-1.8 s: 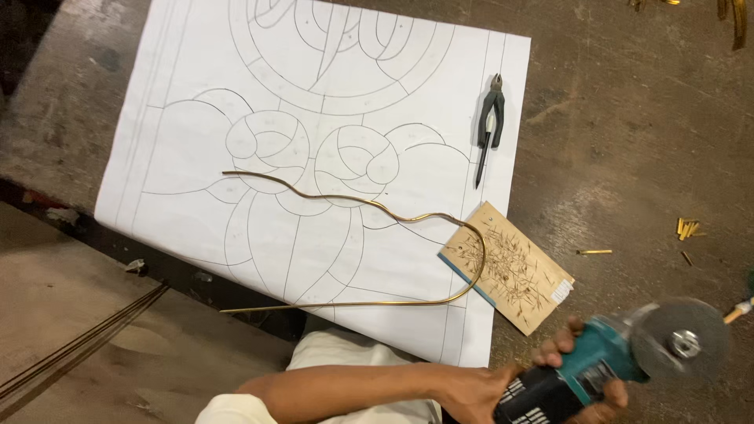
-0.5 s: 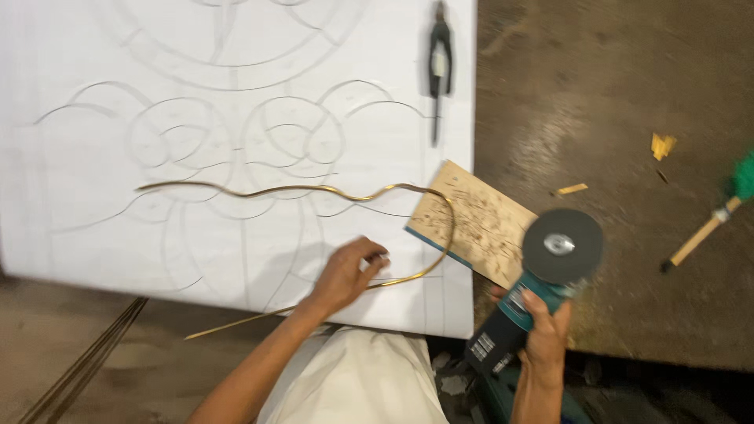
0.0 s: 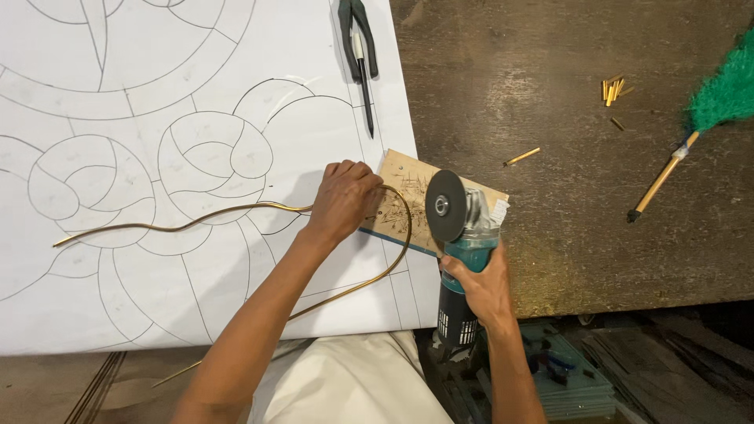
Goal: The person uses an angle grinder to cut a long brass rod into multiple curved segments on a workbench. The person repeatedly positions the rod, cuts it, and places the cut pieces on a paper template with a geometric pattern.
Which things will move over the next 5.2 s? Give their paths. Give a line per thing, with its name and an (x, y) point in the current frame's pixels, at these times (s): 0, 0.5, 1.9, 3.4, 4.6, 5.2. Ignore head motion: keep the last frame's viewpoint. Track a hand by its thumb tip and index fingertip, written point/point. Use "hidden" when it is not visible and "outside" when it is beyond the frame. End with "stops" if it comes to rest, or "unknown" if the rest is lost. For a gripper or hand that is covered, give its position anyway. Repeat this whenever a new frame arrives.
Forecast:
teal angle grinder: (465, 259) (445, 235) (443, 232) (469, 239) (484, 256) (452, 256)
wavy brass rod: (262, 205) (257, 204) (254, 204) (258, 205) (258, 205) (244, 175)
long hooked brass rod: hidden hidden hidden hidden (142, 92) (160, 95)
left hand: (376, 189)/(381, 186) (378, 181)/(382, 188) (378, 186)/(381, 189) (393, 235)/(386, 217) (278, 136)/(273, 110) (348, 213)/(359, 214)
right hand: (449, 259)/(484, 230) (421, 237)/(457, 208) (412, 240)/(451, 212) (441, 249)/(482, 219) (469, 256)/(504, 222) (435, 264)/(468, 231)

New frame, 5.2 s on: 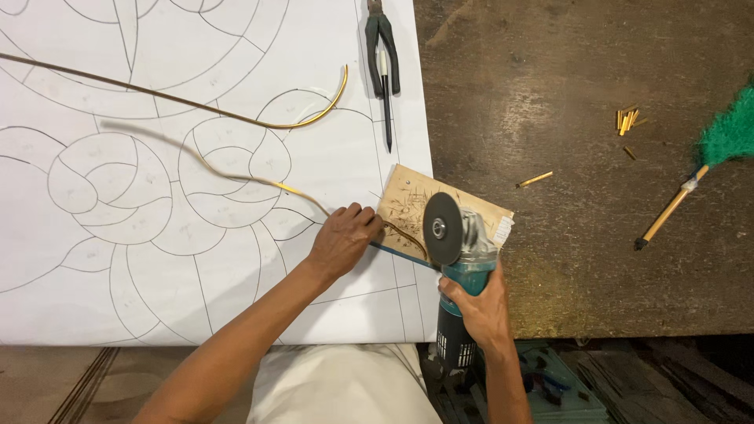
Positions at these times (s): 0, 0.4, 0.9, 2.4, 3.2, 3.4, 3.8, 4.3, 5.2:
teal angle grinder: (463, 273) (446, 272) (441, 271) (441, 270) (517, 290) (533, 300) (553, 317) (515, 297) (454, 277)
wavy brass rod: (262, 181) (259, 164) (252, 173) (253, 172) (206, 170) stops
short curved brass piece: hidden hidden hidden hidden (447, 281) (447, 281) (429, 252) (405, 214) (403, 229)
left hand: (360, 224)/(371, 226) (370, 224)/(377, 227) (369, 230)/(378, 228) (369, 232)/(379, 226) (349, 221)/(353, 214) (404, 249)/(405, 242) (445, 286)/(448, 282) (394, 204)/(386, 226) (389, 220)/(390, 222)
right hand: (447, 281)/(479, 250) (420, 280)/(455, 246) (417, 278)/(454, 244) (418, 277)/(457, 243) (488, 295)/(526, 268) (503, 294)/(549, 272) (544, 318)/(571, 290) (503, 298)/(527, 270) (430, 284)/(460, 253)

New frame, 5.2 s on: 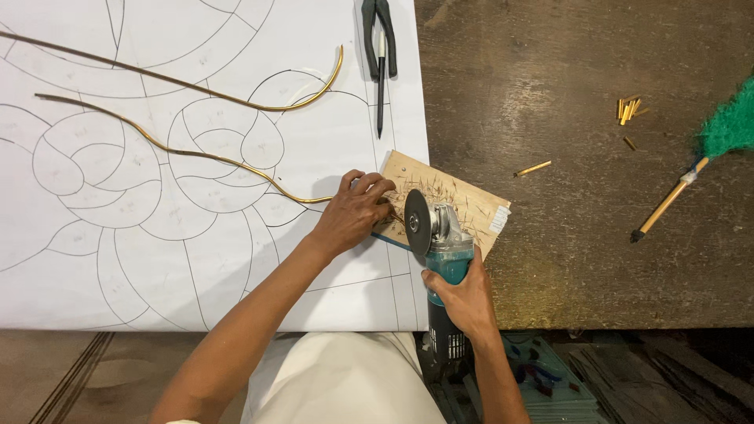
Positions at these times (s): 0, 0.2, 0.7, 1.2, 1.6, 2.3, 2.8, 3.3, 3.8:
teal angle grinder: (448, 266) (446, 267) (443, 270) (441, 271) (441, 271) (439, 269) (457, 271) (472, 277) (470, 285)
wavy brass rod: (194, 153) (194, 153) (194, 153) (194, 153) (194, 153) (194, 153) (194, 153) (202, 154) (278, 240)
short curved brass piece: (397, 218) (395, 221) (394, 224) (394, 223) (394, 224) (393, 224) (336, 159) (323, 149) (323, 149)
left hand: (383, 209)/(384, 210) (384, 215)/(384, 215) (381, 222)/(381, 221) (382, 223)/(383, 222) (381, 223)/(382, 223) (383, 222)/(382, 223) (333, 163)/(335, 165) (256, 183)/(277, 175) (333, 222)/(345, 222)
right hand: (423, 273)/(454, 242) (419, 275)/(454, 244) (418, 275)/(454, 244) (416, 276)/(453, 242) (417, 277)/(454, 243) (415, 273)/(457, 240) (428, 280)/(462, 250) (454, 282)/(490, 247) (453, 287)/(494, 255)

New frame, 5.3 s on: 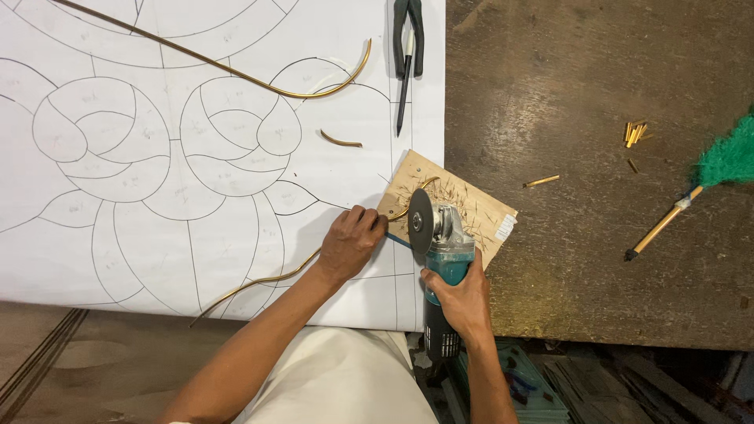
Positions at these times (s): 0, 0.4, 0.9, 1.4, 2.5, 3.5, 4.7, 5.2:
teal angle grinder: (445, 266) (445, 266) (445, 264) (444, 263) (481, 292) (457, 285) (439, 276) (438, 276)
wavy brass rod: (316, 254) (315, 254) (315, 253) (315, 254) (224, 206) (210, 176) stops
short curved brass piece: hidden hidden hidden hidden (420, 197) (394, 226) stops
left hand: (376, 226)/(379, 224) (376, 228)/(379, 223) (376, 226)/(380, 223) (377, 227)/(379, 224) (305, 164)/(314, 168) (374, 213)/(387, 218) (382, 221)/(383, 219) (379, 220)/(381, 219)
right hand: (425, 270)/(458, 243) (423, 270)/(458, 243) (423, 269)/(458, 242) (424, 264)/(463, 240) (463, 294)/(496, 263) (444, 288)/(478, 256) (415, 280)/(450, 246) (414, 279)/(452, 246)

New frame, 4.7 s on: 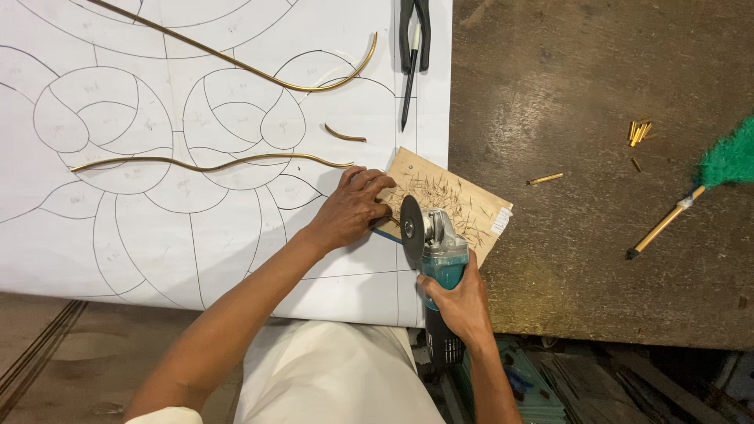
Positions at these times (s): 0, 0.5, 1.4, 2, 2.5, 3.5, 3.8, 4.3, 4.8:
teal angle grinder: (442, 272) (441, 272) (441, 270) (449, 272) (465, 288) (478, 299) (467, 285) (444, 269) (443, 266)
wavy brass rod: (212, 168) (212, 168) (212, 168) (212, 168) (212, 168) (295, 210) (391, 215) (402, 212) (400, 213)
short curved brass piece: (394, 220) (393, 221) (393, 219) (362, 180) (344, 137) stops
left hand: (385, 217)/(386, 214) (383, 216)/(384, 215) (380, 216)/(383, 216) (377, 197)/(376, 200) (319, 141)/(319, 128) (267, 217)/(282, 217) (375, 219)/(376, 224) (391, 223)/(392, 221) (388, 223)/(393, 220)
right hand: (418, 276)/(454, 243) (417, 275)/(455, 243) (418, 272)/(457, 241) (419, 282)/(453, 251) (448, 289)/(485, 256) (464, 302)/(494, 274) (452, 290)/(481, 265) (425, 268)/(462, 240) (419, 268)/(456, 241)

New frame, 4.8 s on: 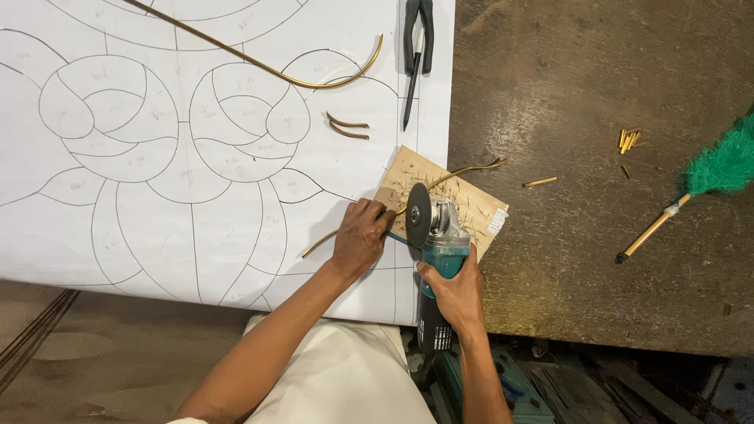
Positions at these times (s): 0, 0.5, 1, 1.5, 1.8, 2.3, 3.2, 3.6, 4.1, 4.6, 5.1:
teal angle grinder: (442, 261) (442, 259) (440, 258) (438, 258) (453, 267) (463, 274) (440, 269) stops
wavy brass rod: (401, 211) (401, 211) (401, 211) (400, 211) (379, 204) (336, 191) (340, 217) (342, 219) (343, 219) (342, 220) (336, 217)
left hand: (389, 219)/(393, 217) (388, 221)/(394, 219) (387, 222)/(394, 220) (385, 220)/(393, 220) (368, 198)/(372, 198) (338, 197)/(336, 196) (366, 228)/(372, 226) (369, 230)/(373, 227) (368, 229)/(374, 227) (367, 229)/(375, 227) (365, 229)/(368, 228)
right hand: (419, 262)/(455, 238) (419, 258)/(456, 235) (414, 259)/(454, 236) (416, 256)/(458, 235) (426, 276)/(464, 249) (439, 275)/(477, 249) (417, 270)/(449, 241) (414, 272)/(449, 241) (415, 271)/(449, 241) (411, 270)/(451, 240) (418, 272)/(457, 240)

